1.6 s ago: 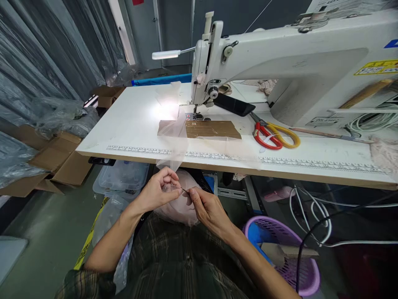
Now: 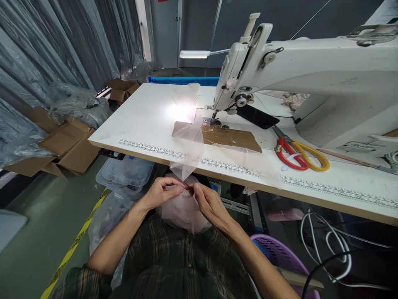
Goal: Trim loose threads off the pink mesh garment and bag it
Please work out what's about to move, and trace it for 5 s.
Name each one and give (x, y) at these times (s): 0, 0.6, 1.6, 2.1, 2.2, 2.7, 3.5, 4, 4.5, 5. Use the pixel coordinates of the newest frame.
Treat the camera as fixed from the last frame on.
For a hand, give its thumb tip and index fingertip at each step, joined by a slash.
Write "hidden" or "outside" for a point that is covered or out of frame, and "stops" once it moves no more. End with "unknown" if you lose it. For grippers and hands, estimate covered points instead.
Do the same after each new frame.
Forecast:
blue-handled thread snips: (190, 189) (185, 188) (218, 202) (215, 188) (210, 185) (196, 182) (196, 228) (191, 195) (183, 197) (180, 197)
sheer pink mesh fabric: (183, 189) (180, 190) (191, 195) (185, 176) (186, 173) (175, 184) (180, 194) (180, 191) (177, 195) (175, 196)
left hand: (183, 189)/(185, 188) (180, 188)/(181, 192) (195, 200)/(196, 185) (187, 179)/(180, 179) (183, 166)/(180, 174) (179, 201)/(185, 205) (183, 199)/(190, 200) (179, 194)/(180, 194) (180, 200)/(184, 202) (179, 198)/(180, 204)
right hand: (192, 186)/(190, 197) (185, 185)/(186, 198) (210, 198)/(210, 197) (205, 181)/(200, 182) (201, 177)/(194, 179) (185, 174)/(181, 186) (187, 225)/(181, 232) (194, 191)/(185, 200) (185, 195)/(185, 207) (183, 196)/(184, 207)

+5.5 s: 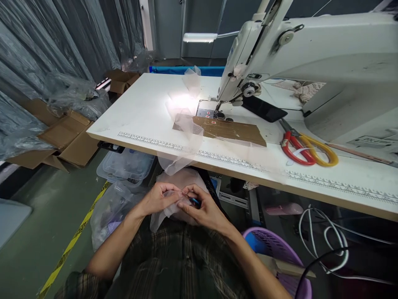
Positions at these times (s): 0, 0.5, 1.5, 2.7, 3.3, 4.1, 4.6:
blue-handled thread snips: (193, 201) (213, 195) (221, 198) (194, 167) (186, 251) (181, 188) (176, 189)
sheer pink mesh fabric: (177, 191) (189, 190) (188, 180) (175, 171) (176, 197) (172, 190) (170, 190)
left hand: (183, 194)/(185, 197) (188, 191)/(190, 185) (199, 203)/(202, 189) (164, 181)/(169, 173) (157, 181)/(162, 180) (173, 190)/(175, 190) (172, 189)/(171, 191)
right hand: (181, 200)/(182, 195) (202, 193)/(202, 200) (210, 193)/(210, 191) (182, 162)/(180, 172) (180, 233)/(170, 229) (185, 182)/(180, 197) (178, 185)/(176, 197)

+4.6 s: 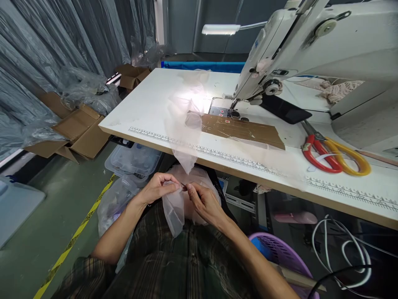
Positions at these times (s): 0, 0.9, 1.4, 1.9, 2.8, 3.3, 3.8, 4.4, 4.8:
blue-handled thread snips: (184, 188) (224, 203) (220, 190) (208, 189) (204, 216) (202, 232) (189, 191) (184, 191) (208, 207)
sheer pink mesh fabric: (178, 188) (194, 191) (191, 179) (185, 176) (182, 179) (189, 191) (184, 188) (180, 192) (190, 191)
left hand: (180, 187)/(179, 189) (195, 181)/(196, 173) (208, 212)/(211, 186) (203, 211)/(206, 188) (168, 187)/(174, 182) (187, 197)/(193, 197) (184, 193)/(186, 194) (183, 193)/(182, 197) (192, 192)/(191, 187)
right hand: (187, 184)/(184, 195) (211, 197)/(212, 205) (214, 185)/(209, 182) (204, 184)/(200, 184) (191, 213)/(194, 218) (194, 233)/(198, 233) (190, 186)/(191, 201) (187, 189)/(188, 201) (195, 200)/(196, 207)

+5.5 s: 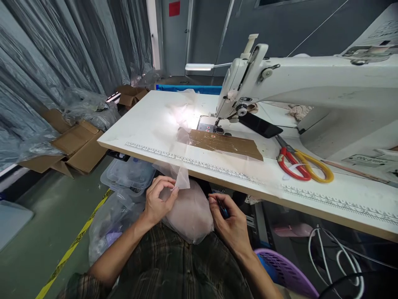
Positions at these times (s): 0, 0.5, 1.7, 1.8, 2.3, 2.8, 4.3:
blue-handled thread snips: (223, 210) (196, 229) (182, 205) (180, 206) (189, 214) (213, 217) (196, 187)
sheer pink mesh fabric: (183, 189) (180, 201) (174, 202) (173, 203) (176, 203) (188, 203) (174, 185)
left hand: (175, 189)/(174, 190) (175, 216)/(180, 209) (174, 207)/(175, 210) (175, 207)/(175, 211) (177, 211)/(178, 214) (185, 193)/(187, 189) (162, 181)/(160, 181)
right hand: (210, 199)/(207, 200) (179, 223)/(180, 232) (182, 202)/(182, 216) (181, 204)/(182, 218) (177, 215)/(177, 211) (201, 210)/(201, 217) (182, 183)/(184, 190)

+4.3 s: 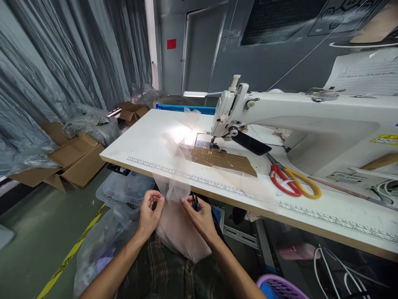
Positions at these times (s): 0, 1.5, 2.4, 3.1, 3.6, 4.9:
blue-handled thread snips: (195, 203) (171, 216) (169, 219) (192, 230) (221, 231) (193, 260)
sheer pink mesh fabric: (173, 201) (165, 215) (165, 219) (174, 224) (188, 215) (174, 213)
left hand: (162, 197)/(160, 196) (166, 218)/(170, 221) (167, 219)/(167, 226) (175, 227)/(176, 217) (195, 230)/(196, 213) (174, 215)/(181, 214)
right hand: (181, 199)/(183, 206) (173, 211)/(177, 229) (170, 216)/(174, 232) (179, 225)/(180, 233) (211, 222)/(210, 221) (182, 259)/(187, 266)

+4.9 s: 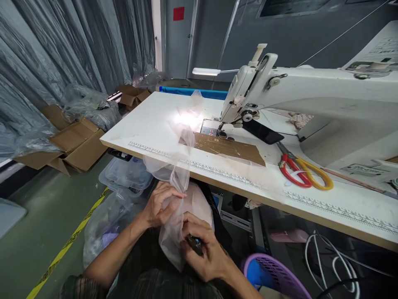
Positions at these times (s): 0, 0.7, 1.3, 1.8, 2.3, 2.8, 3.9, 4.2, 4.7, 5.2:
blue-handled thread snips: (195, 243) (185, 200) (185, 197) (186, 203) (179, 204) (179, 204) (213, 208) (214, 196) (196, 216) (198, 260)
sheer pink mesh fabric: (177, 199) (178, 195) (177, 196) (177, 200) (176, 201) (175, 203) (186, 194) (186, 192) (177, 194) (178, 204)
left hand: (177, 201)/(184, 200) (175, 202)/(180, 205) (176, 203)/(180, 207) (176, 202)/(181, 207) (177, 205)/(179, 211) (177, 206)/(177, 213) (200, 227)/(204, 204) (197, 220)/(201, 202) (164, 192)/(168, 182) (182, 206)/(182, 206)
right hand: (184, 242)/(189, 248) (187, 193)/(180, 207) (186, 191)/(180, 203) (189, 199)/(181, 209) (183, 202)/(182, 215) (182, 202)/(183, 216) (207, 202)/(203, 202) (204, 189)/(199, 188) (182, 210)/(185, 219) (183, 258)/(181, 264)

